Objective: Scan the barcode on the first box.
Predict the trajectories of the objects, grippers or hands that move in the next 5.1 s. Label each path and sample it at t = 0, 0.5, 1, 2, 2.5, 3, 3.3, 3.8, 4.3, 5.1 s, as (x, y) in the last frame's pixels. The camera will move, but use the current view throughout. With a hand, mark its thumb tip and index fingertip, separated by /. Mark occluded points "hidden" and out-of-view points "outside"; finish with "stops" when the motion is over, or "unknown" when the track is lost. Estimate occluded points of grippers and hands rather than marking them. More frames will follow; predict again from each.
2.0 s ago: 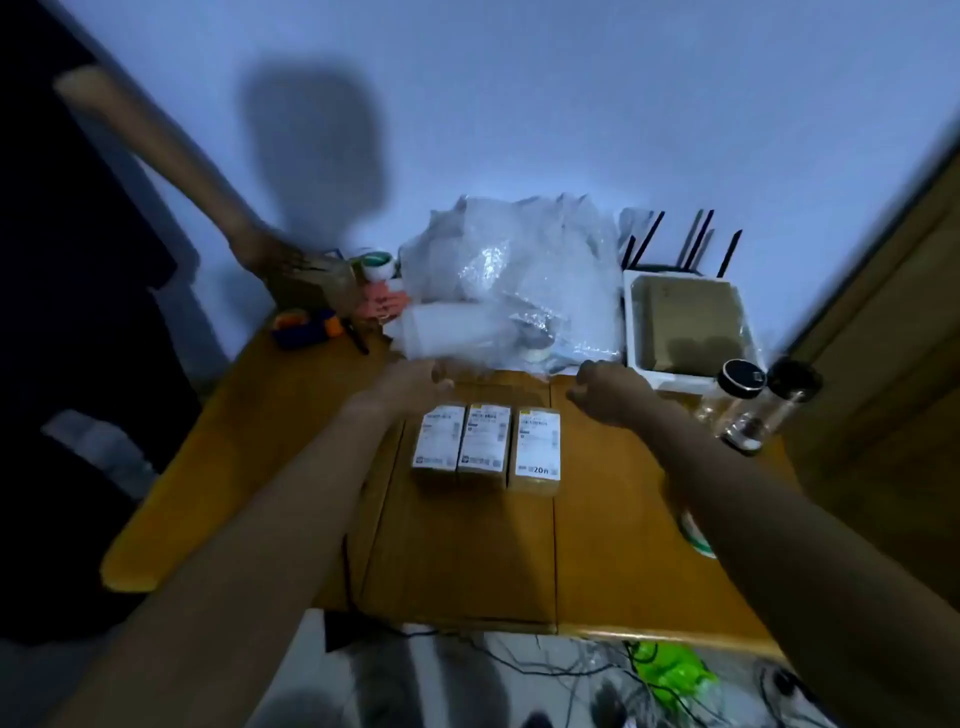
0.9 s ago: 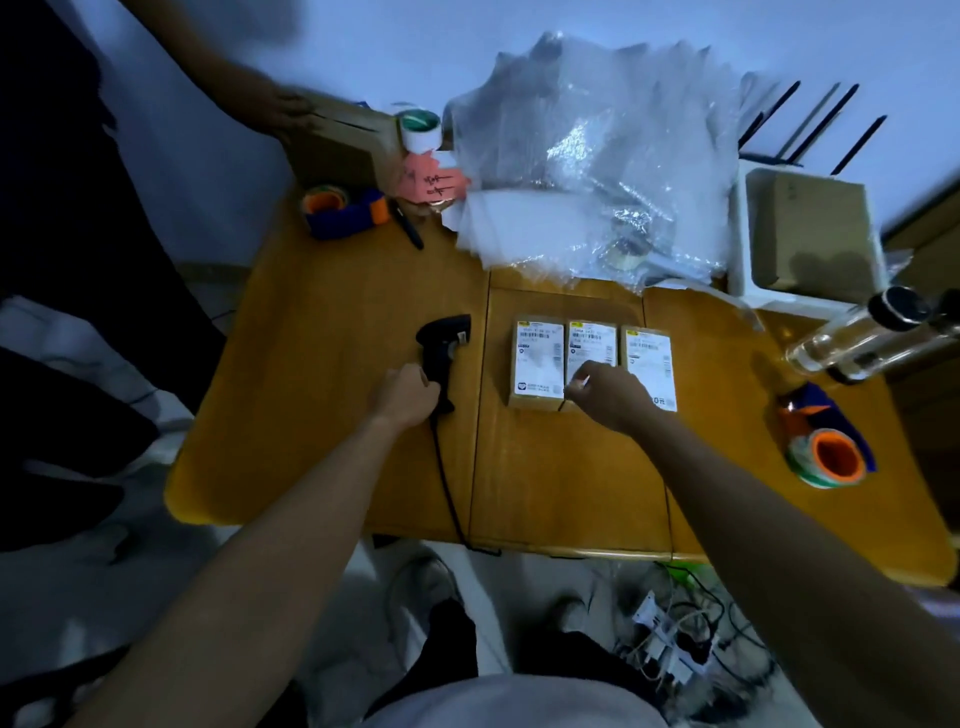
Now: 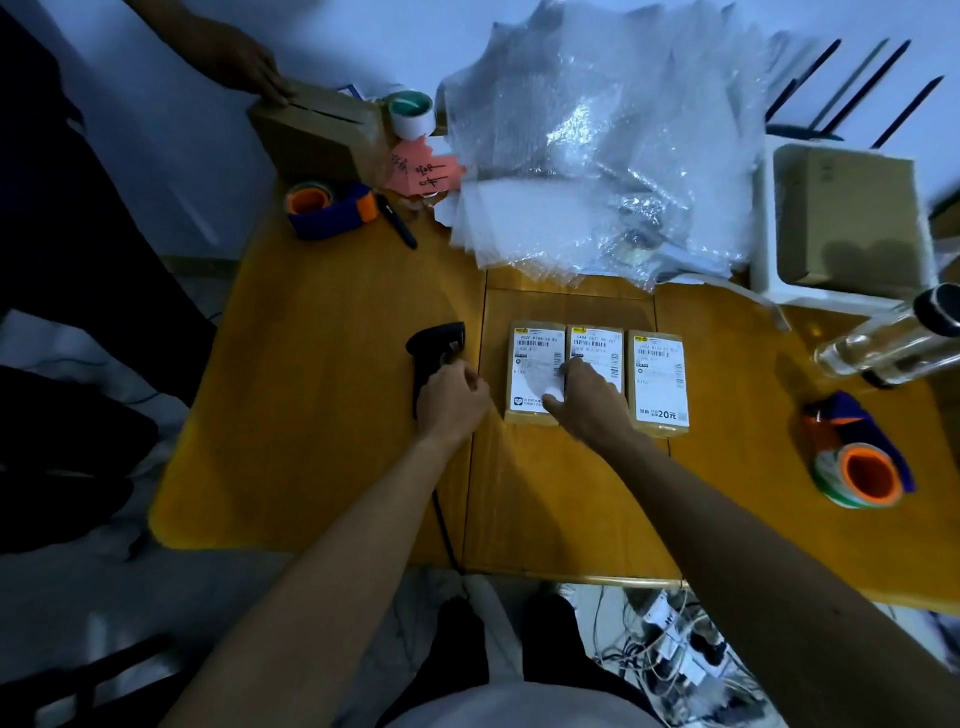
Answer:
black handheld barcode scanner: (430, 356) (430, 356) (432, 358) (461, 355) (476, 374) (469, 379) (443, 387) (432, 402) (483, 366) (570, 409)
small cardboard box with white label: (535, 369) (535, 369) (535, 369) (535, 369) (535, 369) (526, 373) (499, 379) (486, 380) (553, 343) (650, 398)
left hand: (481, 381)/(476, 380) (428, 383)/(414, 381) (425, 376)/(427, 380) (487, 368)/(488, 374) (500, 399)/(497, 397) (495, 403)/(494, 401) (468, 408)/(468, 408) (464, 419)/(458, 418) (525, 391)/(516, 390) (611, 423)/(604, 420)
right hand: (539, 399)/(560, 377) (476, 376)/(485, 357) (443, 382)/(443, 391) (512, 378)/(521, 370) (548, 415)/(563, 392) (542, 414)/(546, 411) (518, 415)/(525, 403) (511, 408)/(518, 397) (568, 397)/(590, 367) (643, 432)/(660, 415)

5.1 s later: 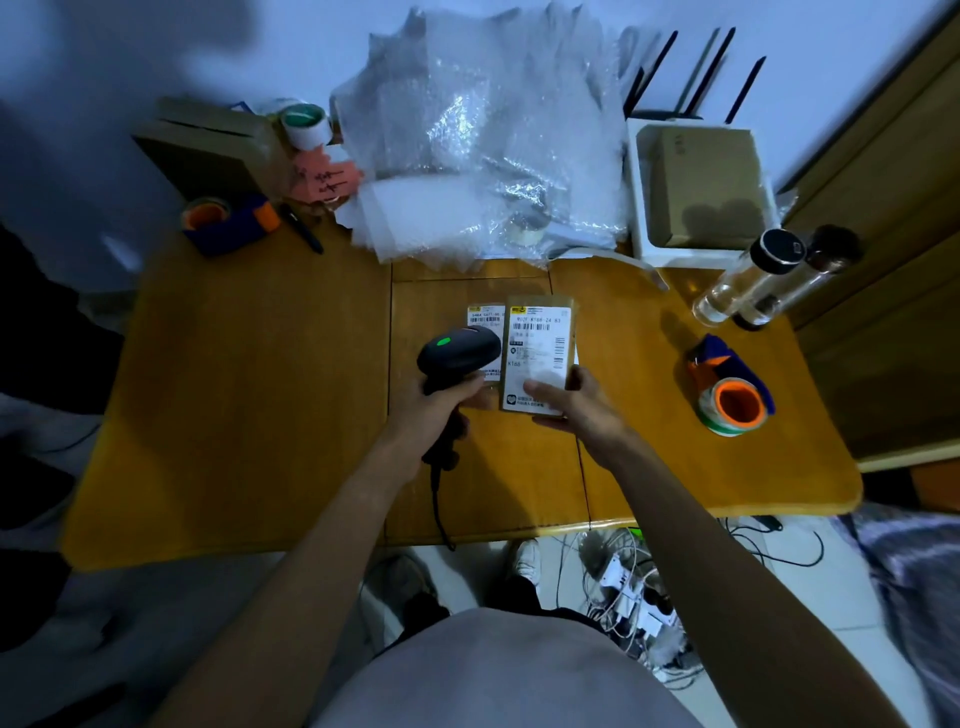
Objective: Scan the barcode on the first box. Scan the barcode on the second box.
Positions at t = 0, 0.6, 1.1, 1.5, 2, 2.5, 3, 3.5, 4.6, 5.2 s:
black handheld barcode scanner: (453, 372) (467, 389) (471, 381) (469, 379) (467, 380) (458, 378) (447, 375) (386, 375) (334, 385) (352, 368)
small cardboard box with white label: (538, 359) (558, 369) (558, 373) (558, 371) (558, 372) (557, 370) (551, 360) (514, 346) (426, 357) (431, 361)
left hand: (484, 377)/(483, 378) (504, 405)/(496, 418) (505, 400)/(493, 416) (503, 400)/(492, 415) (501, 400)/(489, 417) (491, 395)/(485, 407) (479, 393)/(474, 404) (424, 389)/(419, 397) (368, 390)/(365, 406) (385, 379)/(380, 392)
right hand: (523, 385)/(545, 372) (544, 398)/(569, 380) (544, 401)/(571, 384) (544, 398)/(573, 380) (544, 399)/(572, 381) (543, 398)/(571, 382) (538, 386)/(565, 374) (511, 363)/(538, 355) (418, 384)/(423, 386) (446, 392)/(447, 396)

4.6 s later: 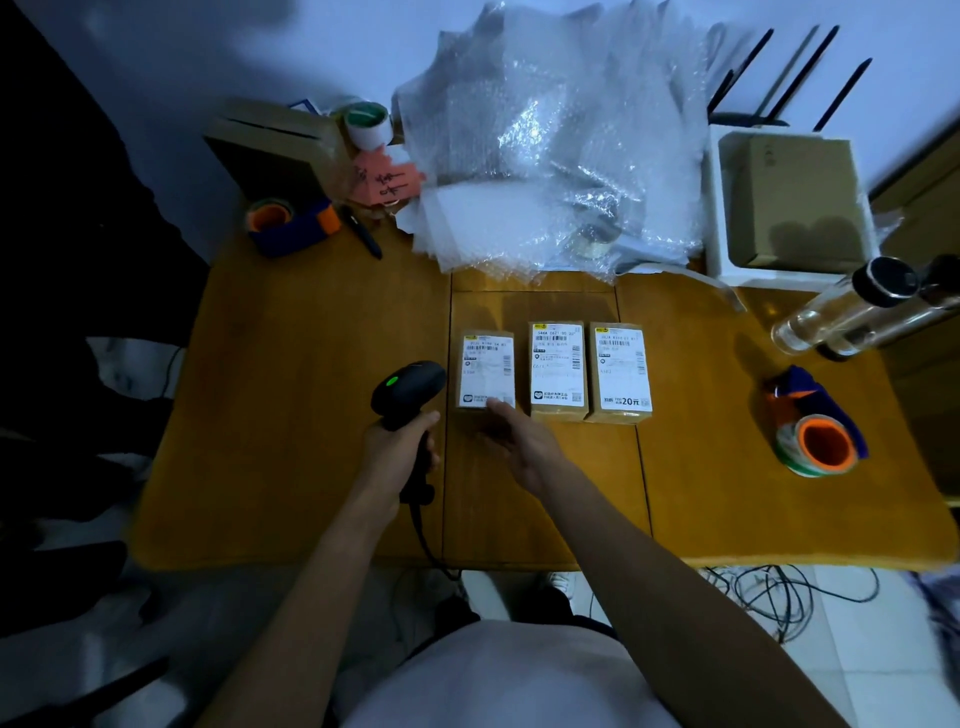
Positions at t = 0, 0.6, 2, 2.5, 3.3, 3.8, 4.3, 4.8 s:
black handheld barcode scanner: (405, 408) (425, 392) (477, 392) (473, 390) (461, 399) (470, 393) (513, 363) (545, 351)
small cardboard box with white label: (557, 368) (557, 368) (557, 368) (551, 359) (545, 362) (562, 384) (612, 359) (671, 335)
left hand: (439, 415)/(435, 432) (458, 405)/(452, 418) (510, 408)/(498, 424) (504, 407)/(495, 423) (496, 414)/(487, 426) (505, 412)/(495, 429) (551, 388)/(541, 390) (586, 379)/(574, 382)
right hand: (484, 406)/(486, 406) (511, 415)/(509, 417) (540, 389)/(587, 358) (534, 389)/(584, 370) (523, 397)/(588, 373) (533, 405)/(596, 393) (581, 387)/(618, 375) (628, 374)/(668, 338)

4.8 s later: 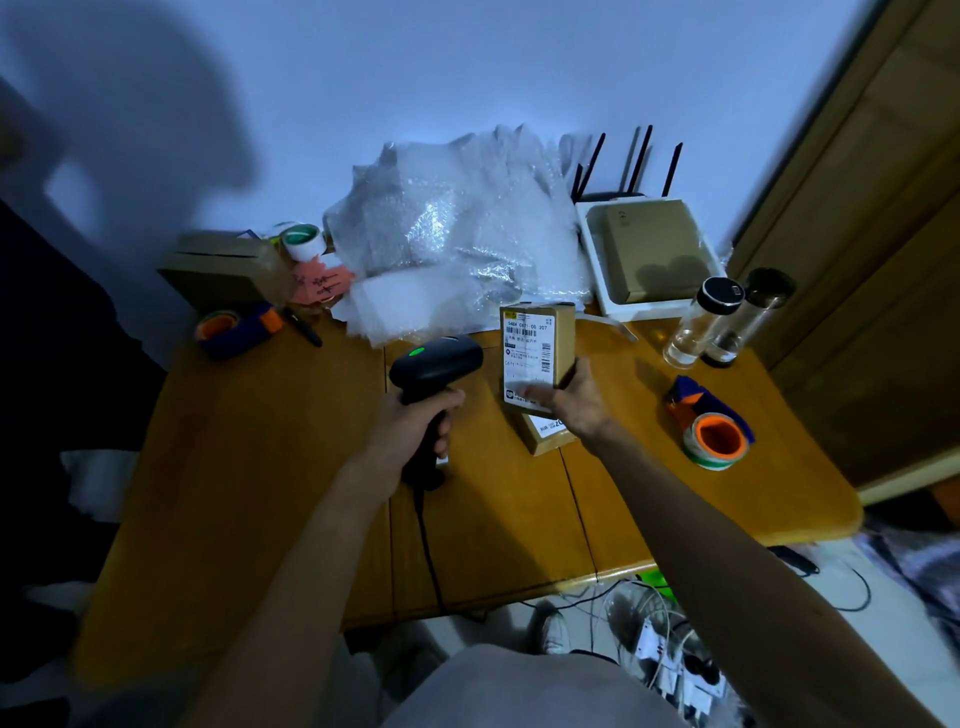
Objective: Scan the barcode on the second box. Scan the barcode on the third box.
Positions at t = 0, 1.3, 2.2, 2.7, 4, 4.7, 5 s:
black handheld barcode scanner: (429, 381) (427, 392) (424, 401) (401, 407) (360, 424) (369, 426) (381, 419)
small cardboard box with white label: (534, 356) (532, 369) (532, 371) (492, 376) (467, 413) stops
left hand: (465, 398)/(459, 403) (464, 407)/(459, 411) (460, 414)/(455, 417) (439, 419)/(430, 432) (395, 431)/(389, 449) (400, 433)/(399, 447) (415, 429)/(405, 445)
right hand: (518, 397)/(552, 364) (512, 399)/(533, 369) (513, 404)/(535, 380) (493, 398)/(519, 391) (473, 430)/(501, 434) (470, 434)/(502, 440) (486, 427)/(509, 421)

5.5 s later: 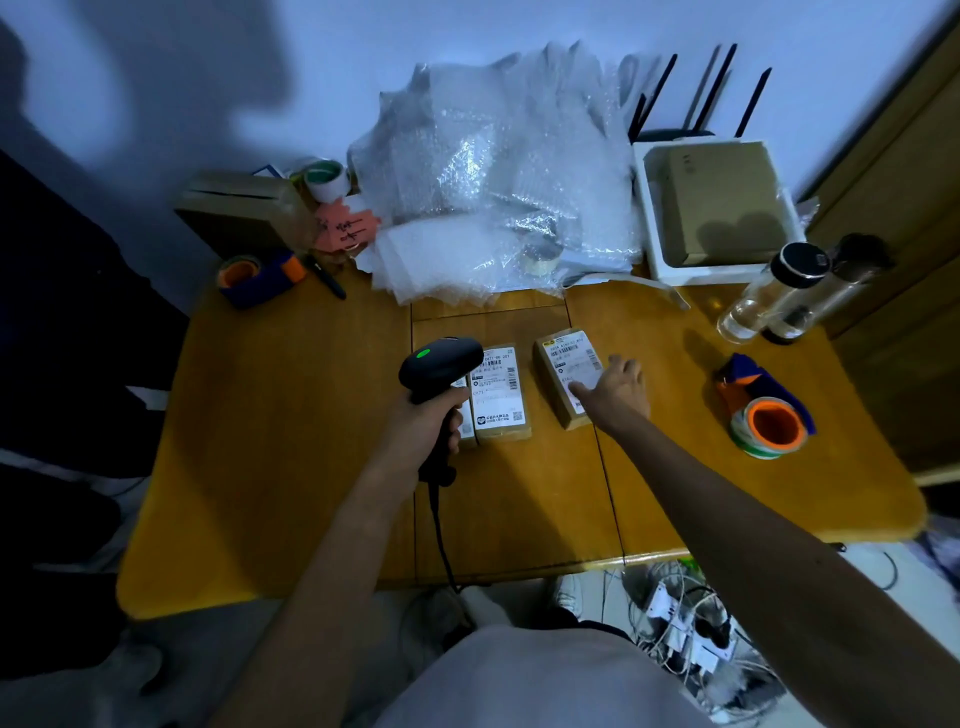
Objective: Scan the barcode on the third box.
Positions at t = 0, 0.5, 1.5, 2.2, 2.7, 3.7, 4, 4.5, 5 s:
black handheld barcode scanner: (435, 381) (428, 394) (462, 362) (464, 364) (463, 374) (447, 384) (444, 395) (433, 405) (410, 412)
small cardboard box with white label: (571, 375) (573, 383) (608, 363) (599, 352) (588, 352) (584, 362) (584, 379) (570, 388) (556, 385)
left hand: (471, 393)/(462, 409) (464, 407)/(453, 424) (500, 380)/(494, 387) (506, 381)/(498, 396) (502, 397)/(490, 403) (488, 402)/(480, 415) (484, 413)/(476, 425) (473, 422)/(463, 436) (449, 425)/(439, 444)
right hand: (572, 386)/(615, 362) (560, 406)/(606, 393) (587, 381)/(596, 373) (576, 369)/(590, 353) (572, 373)/(599, 358) (568, 383)/(575, 372) (574, 388)/(584, 391) (568, 396)/(584, 406) (553, 397)/(567, 401)

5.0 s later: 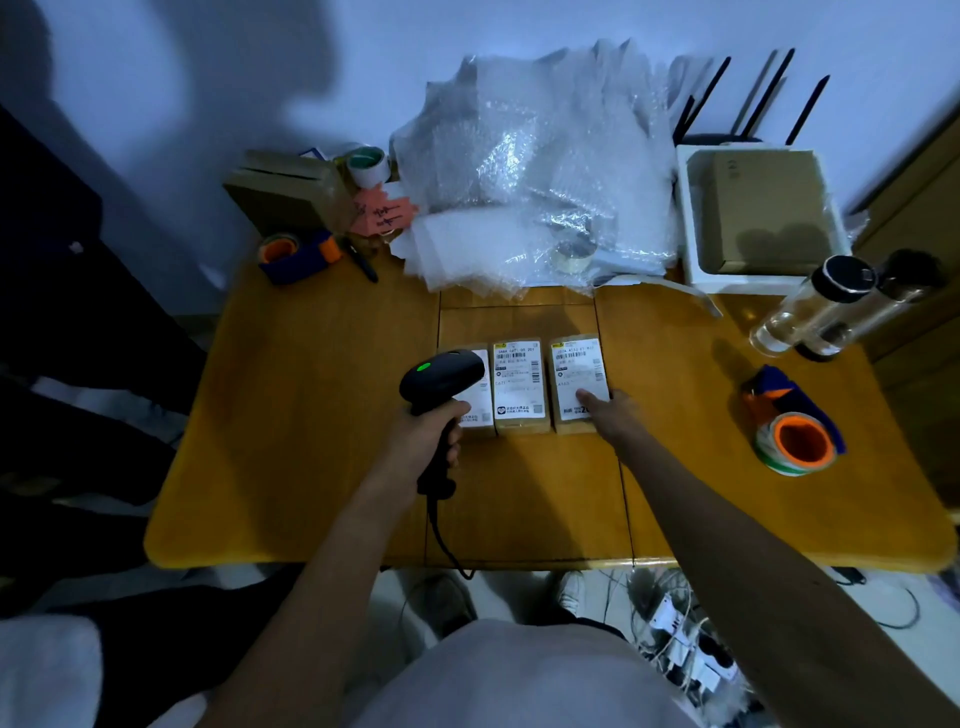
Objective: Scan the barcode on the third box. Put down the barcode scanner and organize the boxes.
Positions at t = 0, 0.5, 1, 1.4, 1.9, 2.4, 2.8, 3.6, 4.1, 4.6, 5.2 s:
black handheld barcode scanner: (435, 392) (429, 391) (432, 383) (435, 372) (411, 358) (391, 375) (389, 375) stops
left hand: (472, 408)/(461, 425) (463, 405)/(458, 419) (454, 400)/(454, 399) (447, 384)/(453, 381) (420, 369)/(429, 371) (387, 396)/(388, 390) (382, 391)/(378, 383) (382, 392)/(367, 376) (454, 393)/(434, 386) (460, 401)/(439, 385) (472, 409)/(453, 386)
right hand: (575, 393)/(588, 400) (581, 387)/(613, 392) (549, 389)/(559, 394) (472, 406)/(471, 420) (425, 416)/(427, 407) (395, 424)/(409, 410) (390, 431)/(392, 414) (400, 412)/(407, 394) (536, 380)/(541, 361) (582, 412)/(605, 389) (599, 414)/(620, 392)

